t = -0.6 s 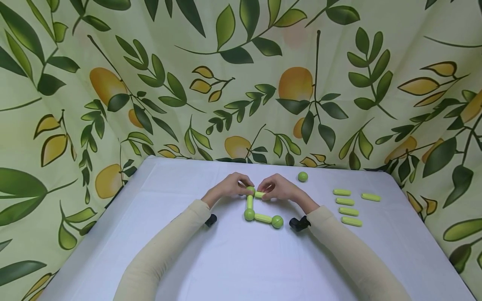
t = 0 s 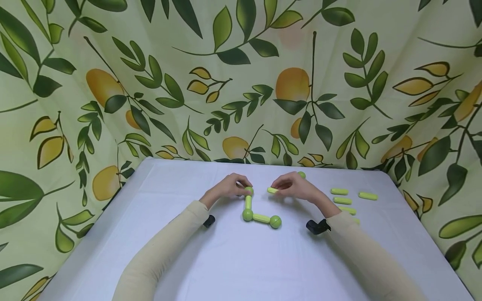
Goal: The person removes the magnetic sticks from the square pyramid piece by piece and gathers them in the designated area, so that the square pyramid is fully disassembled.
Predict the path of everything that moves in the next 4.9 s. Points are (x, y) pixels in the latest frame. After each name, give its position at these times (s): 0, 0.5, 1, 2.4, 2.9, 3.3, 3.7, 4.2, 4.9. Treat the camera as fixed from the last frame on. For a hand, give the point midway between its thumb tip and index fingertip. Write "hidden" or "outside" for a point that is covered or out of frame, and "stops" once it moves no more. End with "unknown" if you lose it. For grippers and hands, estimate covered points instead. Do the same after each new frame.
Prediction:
light green magnetic stick: (275, 191) (294, 193) (311, 194) (371, 207) stops
light green magnetic stick: (261, 218) (261, 218) (261, 218) (261, 218) (261, 218) (261, 218) (261, 218) (260, 219) (249, 228)
green magnetic ball: (276, 222) (276, 222) (276, 222) (276, 222) (276, 222) (276, 222) (276, 222) (274, 223) (260, 239)
right hand: (276, 193) (295, 194) (312, 196) (374, 209) (371, 209) (372, 208) (371, 198) (338, 191) (299, 204)

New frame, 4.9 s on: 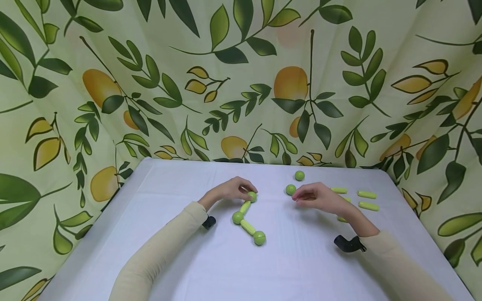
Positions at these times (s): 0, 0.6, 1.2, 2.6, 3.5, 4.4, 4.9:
green magnetic ball: (252, 196) (258, 209) (258, 210) (258, 217) (306, 199) (304, 190) (303, 190)
light green magnetic stick: (246, 207) (246, 216) (247, 216) (241, 217) stops
green magnetic ball: (238, 217) (234, 223) (234, 224) (228, 214) stops
light green magnetic stick: (248, 227) (238, 237) (237, 237) (223, 230) stops
green magnetic ball: (259, 238) (242, 253) (240, 253) (217, 245) stops
left hand: (256, 198) (261, 210) (250, 217) (238, 220) stops
right hand: (298, 203) (282, 214) (269, 212) (256, 222) (307, 202) (305, 192) (303, 192)

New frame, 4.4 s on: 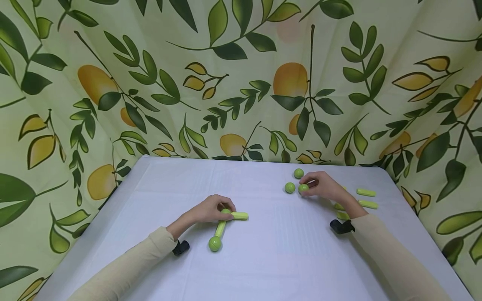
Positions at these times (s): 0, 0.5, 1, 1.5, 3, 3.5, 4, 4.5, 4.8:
left hand: (236, 218) (236, 218) (236, 218) (236, 218) (228, 212) stops
right hand: (304, 191) (302, 190) (303, 189) (304, 179) (255, 207) (246, 206) (237, 210) stops

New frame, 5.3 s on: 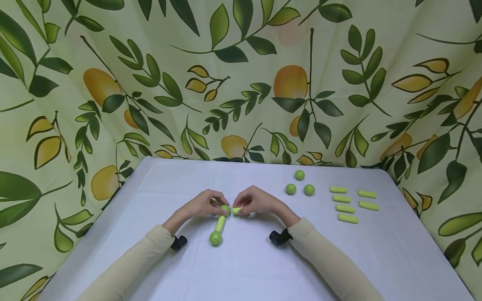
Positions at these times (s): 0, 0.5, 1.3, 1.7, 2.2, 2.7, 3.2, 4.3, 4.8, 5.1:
light green magnetic stick: (239, 211) (251, 209) (285, 207) (316, 209) (347, 212) (368, 213) (369, 214) (372, 217) stops
right hand: (239, 213) (252, 212) (286, 210) (317, 212) (350, 212) (371, 214) (371, 217) (375, 219) (376, 210) (363, 204)

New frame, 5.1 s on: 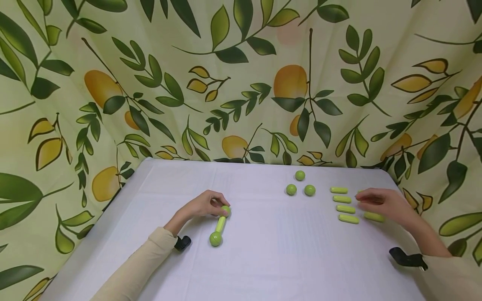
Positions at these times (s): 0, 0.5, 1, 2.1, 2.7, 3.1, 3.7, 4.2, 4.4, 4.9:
green magnetic ball: (226, 211) (226, 211) (226, 210) (230, 207) (232, 211) (233, 213) (232, 217) (231, 218) (231, 218) (242, 214)
green magnetic ball: (215, 239) (216, 239) (215, 239) (213, 231) (215, 235) (208, 230) (205, 216) stops
left hand: (229, 213) (229, 213) (229, 213) (234, 208) (225, 223) (222, 222) (217, 219) stops
right hand: (364, 204) (338, 196) (318, 196) (273, 202) (263, 205) (252, 208) (231, 219) (228, 223) (228, 223) (239, 218)

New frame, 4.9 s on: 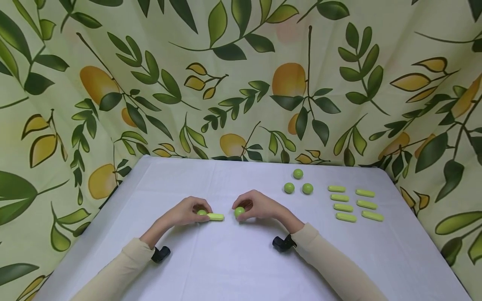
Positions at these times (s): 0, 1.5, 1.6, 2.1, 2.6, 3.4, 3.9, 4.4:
green magnetic ball: (240, 212) (295, 201) (294, 201) stops
right hand: (237, 217) (296, 204) (295, 203) (293, 204) (295, 202) (280, 190) (260, 196) (244, 205)

